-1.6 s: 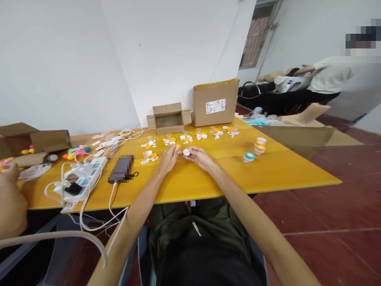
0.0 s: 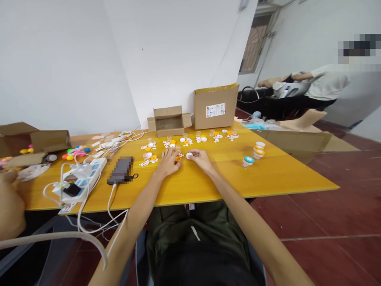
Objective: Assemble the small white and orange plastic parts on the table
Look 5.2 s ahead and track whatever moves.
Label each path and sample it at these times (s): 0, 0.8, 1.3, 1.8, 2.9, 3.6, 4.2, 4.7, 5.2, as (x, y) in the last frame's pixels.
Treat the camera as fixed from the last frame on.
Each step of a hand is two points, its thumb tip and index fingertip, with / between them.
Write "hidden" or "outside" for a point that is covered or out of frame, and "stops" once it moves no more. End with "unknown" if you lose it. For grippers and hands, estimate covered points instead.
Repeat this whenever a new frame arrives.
white round plastic cap: (189, 156) (184, 159) (183, 161) stops
left hand: (177, 163)/(180, 157) (185, 164)/(183, 159) (183, 164)/(182, 162) stops
right hand: (185, 157)/(185, 154) (180, 160)/(184, 158) (183, 159)/(182, 161) (185, 161)/(182, 161) (183, 162)/(182, 163) (184, 161)/(184, 163) (187, 159)/(186, 160) (182, 162)/(182, 163) (183, 163)/(182, 164)

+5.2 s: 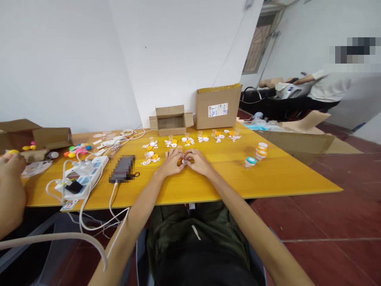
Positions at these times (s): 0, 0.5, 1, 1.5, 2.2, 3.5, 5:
right hand: (184, 162)/(183, 163) (184, 163)/(183, 164) (183, 163)/(183, 164) (184, 163)/(183, 163) (188, 161)/(187, 162) (185, 159)/(183, 160) (190, 151)/(192, 152)

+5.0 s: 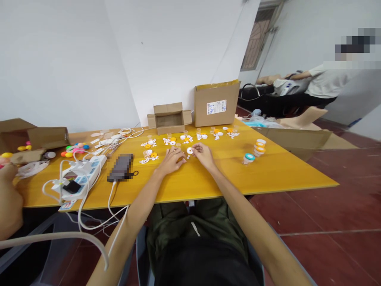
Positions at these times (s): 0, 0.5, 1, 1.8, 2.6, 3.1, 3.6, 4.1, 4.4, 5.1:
small white plastic disc: (190, 150) (185, 154) (184, 154) (183, 154) (183, 153) (183, 153) (182, 154) (181, 153) stops
left hand: (185, 161)/(186, 160) (183, 156)/(184, 158) (182, 155)/(183, 157) (181, 154)/(183, 156) (182, 156)/(183, 157) (182, 155)/(184, 157) (179, 151)/(181, 153) (178, 151)/(180, 153) (177, 153)/(181, 153) (181, 156)/(182, 158)
right hand: (189, 149)/(191, 149) (186, 156)/(183, 154) (185, 156)/(183, 157) (182, 158)/(178, 157) (180, 158)/(180, 159) (181, 159)/(180, 159) (181, 161)/(180, 161) (181, 162)/(179, 162) (182, 161)/(179, 161) (186, 154)/(183, 155)

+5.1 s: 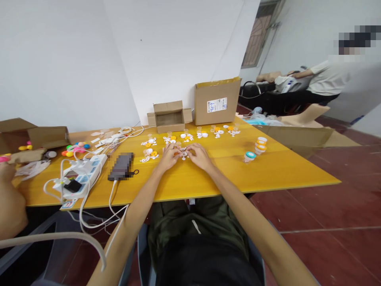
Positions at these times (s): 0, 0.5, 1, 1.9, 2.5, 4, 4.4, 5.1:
left hand: (181, 155)/(183, 157) (181, 157)/(183, 159) (170, 141)/(173, 144) (168, 143)/(168, 146) (166, 144)/(166, 145) (182, 158)/(180, 143) (183, 158)/(191, 154) (181, 156)/(186, 155)
right hand: (186, 152)/(183, 154) (187, 152)/(185, 153) (174, 153)/(177, 141) (169, 160)/(168, 151) (167, 158)/(166, 153) (188, 130)/(183, 141) (191, 142)/(198, 151) (246, 158)/(246, 155)

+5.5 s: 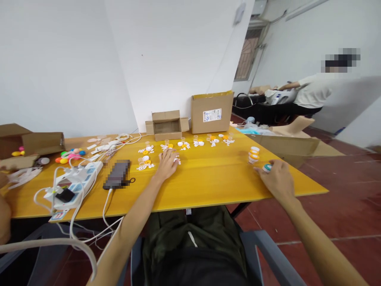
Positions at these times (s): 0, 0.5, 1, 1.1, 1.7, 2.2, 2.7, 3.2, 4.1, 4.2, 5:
clear cup with teal lid: (253, 168) (260, 169) (269, 170) stops
clear cup with orange and white lid: (253, 158) (251, 156) (190, 166) (185, 165) (185, 166) (185, 167) (185, 166) (183, 163) (184, 161) (184, 161) (186, 164)
left hand: (176, 160)/(180, 155) (169, 153)/(171, 150) (188, 167)/(187, 162) (188, 168)/(186, 165) (185, 167)/(186, 166) (184, 164)/(184, 166) (184, 162)/(185, 165) (182, 159)/(182, 164) (186, 162)/(185, 161) (186, 162)/(186, 161) (185, 168)/(186, 163)

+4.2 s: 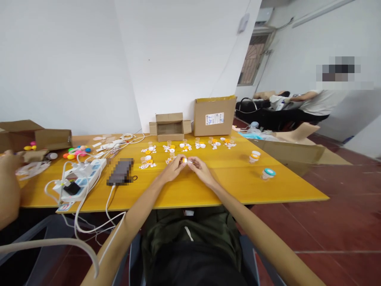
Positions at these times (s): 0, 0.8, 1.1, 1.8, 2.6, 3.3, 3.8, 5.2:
left hand: (187, 162)/(187, 161) (186, 168)/(187, 164) (188, 170)/(188, 164) (189, 173)/(189, 163) (190, 173)/(189, 164) (189, 172)/(189, 165) stops

